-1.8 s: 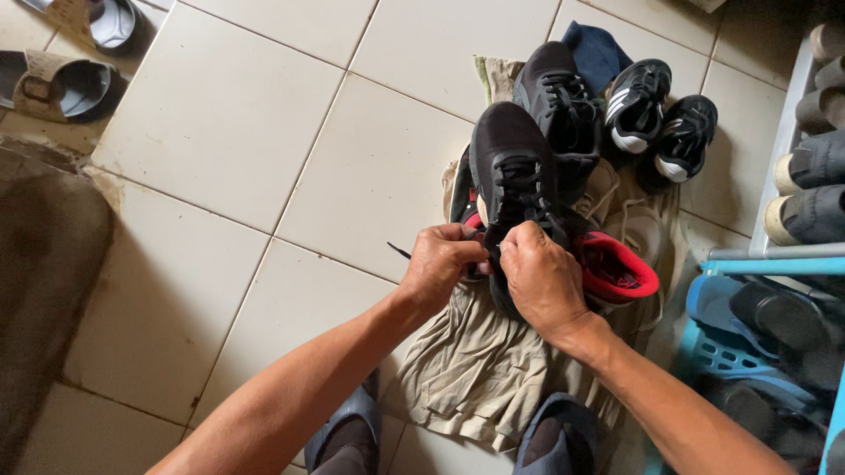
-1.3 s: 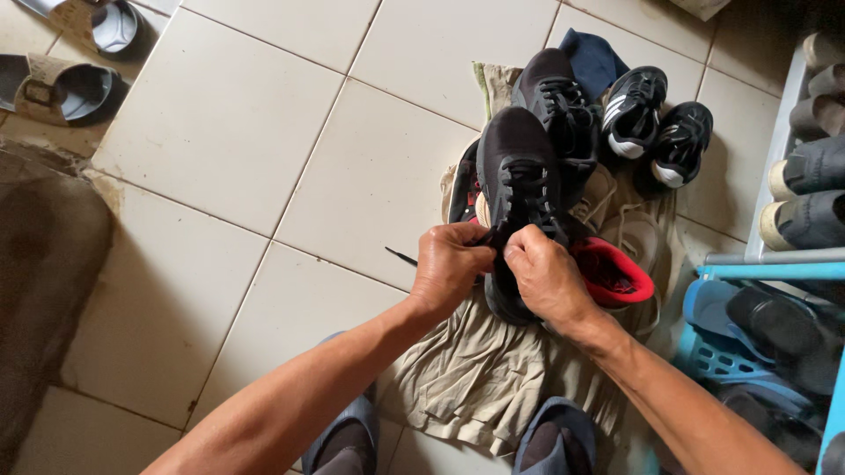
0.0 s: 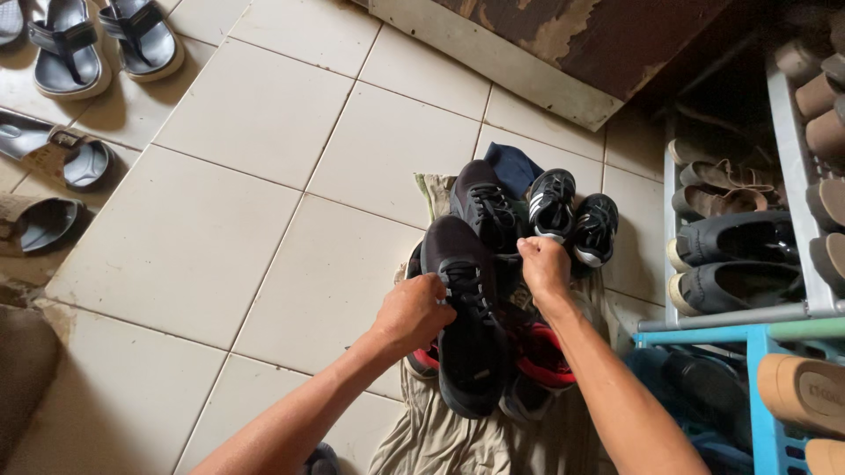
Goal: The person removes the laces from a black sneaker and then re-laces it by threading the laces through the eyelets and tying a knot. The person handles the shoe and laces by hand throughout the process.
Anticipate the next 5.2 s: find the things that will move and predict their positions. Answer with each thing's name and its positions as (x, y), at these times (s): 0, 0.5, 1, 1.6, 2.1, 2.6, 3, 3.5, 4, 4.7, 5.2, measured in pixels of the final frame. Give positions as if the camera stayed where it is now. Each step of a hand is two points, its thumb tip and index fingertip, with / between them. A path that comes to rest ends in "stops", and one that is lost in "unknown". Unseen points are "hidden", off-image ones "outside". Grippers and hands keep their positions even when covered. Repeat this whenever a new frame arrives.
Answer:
black sneaker: (465, 311) (466, 283) (466, 280) (472, 276) (473, 274) (473, 276) (476, 274) (472, 274) stops
black shoelace: (475, 290) (471, 278) (472, 277) (474, 276) (477, 274) (484, 275) (488, 273) (489, 269) (492, 269) (486, 265) (481, 272)
left hand: (446, 311)/(438, 297) (457, 324)/(448, 312) (450, 305)/(447, 303) (442, 304)/(440, 307) (443, 305)/(439, 309) (465, 333)/(460, 311) (463, 345)/(475, 317) (468, 360)/(459, 312) (473, 374)/(473, 322) (468, 331)/(456, 306) (464, 322)/(457, 314)
right hand: (521, 239)/(521, 244) (493, 297)/(490, 278) (472, 307)/(474, 312) (463, 309)/(466, 316) (462, 307)/(469, 309) (474, 311)/(472, 317) (481, 310)/(472, 313) (482, 309)/(479, 312) (486, 306)/(480, 309) (476, 305)/(473, 313) (476, 312)/(471, 311)

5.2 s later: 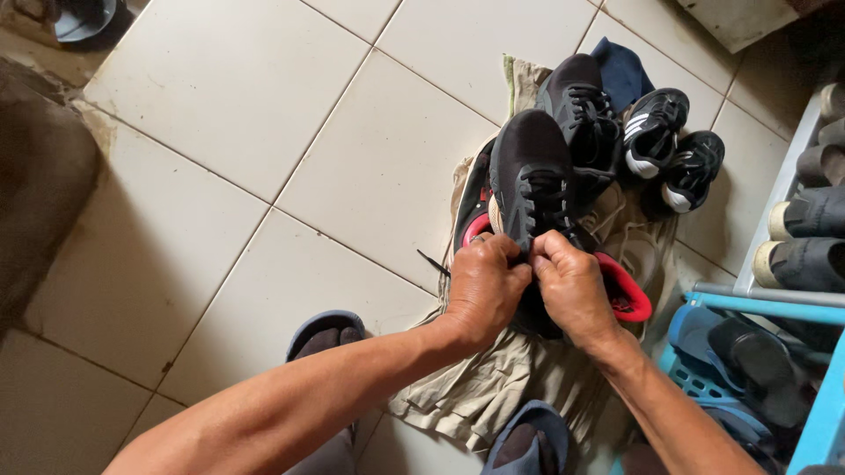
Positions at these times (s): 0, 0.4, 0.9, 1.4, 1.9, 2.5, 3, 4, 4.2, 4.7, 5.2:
black sneaker: (536, 215) (548, 211) (555, 217) (575, 239) (568, 241) (589, 246) (585, 276) (585, 276) (585, 276) (585, 276) (526, 235)
black sneaker: (582, 119) (582, 119) (582, 119) (582, 119) (582, 119) (582, 119) (582, 119) (668, 133) (672, 128) (672, 120) (612, 168)
black shoelace: (544, 211) (544, 210) (541, 215) (546, 225) (532, 227) (513, 232) (536, 227) stops
left hand: (523, 264)/(516, 253) (523, 266)/(514, 251) (509, 261)/(514, 252) (499, 254)/(499, 261) (408, 209)/(408, 218) (314, 191)/(313, 197) (424, 197)/(420, 180) (580, 196)/(591, 189) (599, 203)/(611, 199) (527, 150)/(534, 128) (540, 364)/(552, 312)
right hand: (537, 256)/(531, 254) (538, 255)/(532, 252) (586, 234)/(576, 221) (570, 241)/(572, 227) (572, 241)/(568, 230) (563, 244)/(557, 235) (598, 199)/(604, 197) (628, 242)/(633, 233) (625, 247)/(632, 239) (624, 236)/(639, 234) (606, 217)/(614, 216)

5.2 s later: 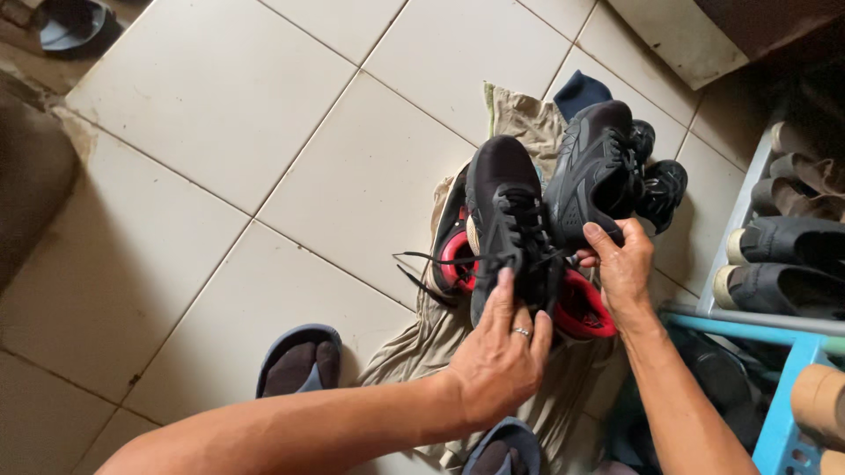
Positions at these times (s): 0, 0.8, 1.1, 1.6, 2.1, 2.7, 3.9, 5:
black sneaker: (512, 235) (536, 238) (533, 239) (533, 239) (547, 240) (600, 250) stops
black sneaker: (594, 178) (606, 161) (648, 159) stops
black shoelace: (515, 237) (515, 237) (515, 237) (531, 238) (530, 234) (532, 237) (537, 236) (604, 223)
left hand: (525, 361)/(537, 311) (498, 345)/(515, 320) (474, 291)/(485, 272) (469, 254)/(475, 246) (460, 248)/(464, 242) (444, 242)/(449, 245) (476, 267)/(463, 266) (635, 172)/(629, 186)
right hand: (589, 225)/(597, 224) (585, 206)/(596, 204) (609, 232)/(614, 217) (545, 280)/(559, 243) (541, 275)/(553, 247) (557, 265)/(555, 256) (551, 267)/(557, 248) (634, 220)/(596, 202)

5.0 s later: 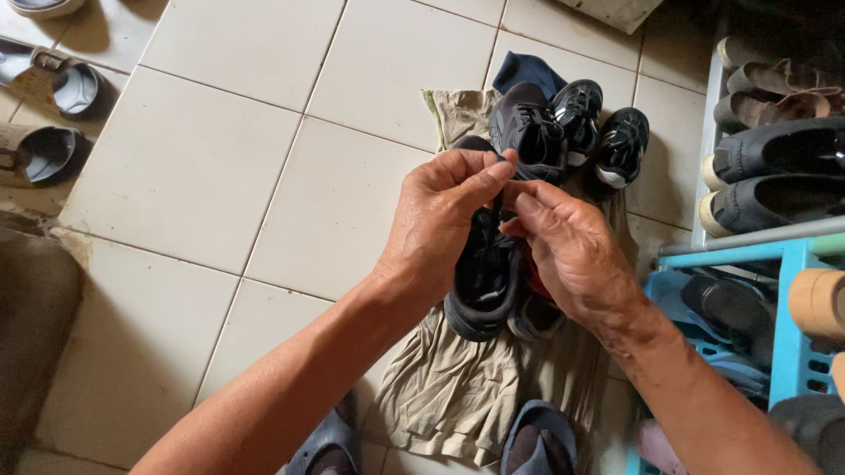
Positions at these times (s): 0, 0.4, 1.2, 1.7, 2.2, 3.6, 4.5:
black sneaker: (482, 251) (482, 251) (482, 251) (482, 251) (482, 251) (477, 233) (474, 226)
black shoelace: (495, 211) (481, 219) (513, 204) (500, 224) (495, 220) (479, 217) (475, 212)
left hand: (506, 158)/(511, 171) (442, 152)/(451, 157) (490, 169)/(486, 186) (472, 218)/(457, 214) (468, 227)/(490, 216) (473, 260)/(468, 256) (456, 261)/(432, 232)
right hand: (532, 198)/(498, 190) (583, 205)/(570, 216) (541, 216)/(530, 213) (546, 229)/(537, 233) (525, 220)/(506, 218) (505, 246)/(508, 224) (477, 253)/(472, 247)

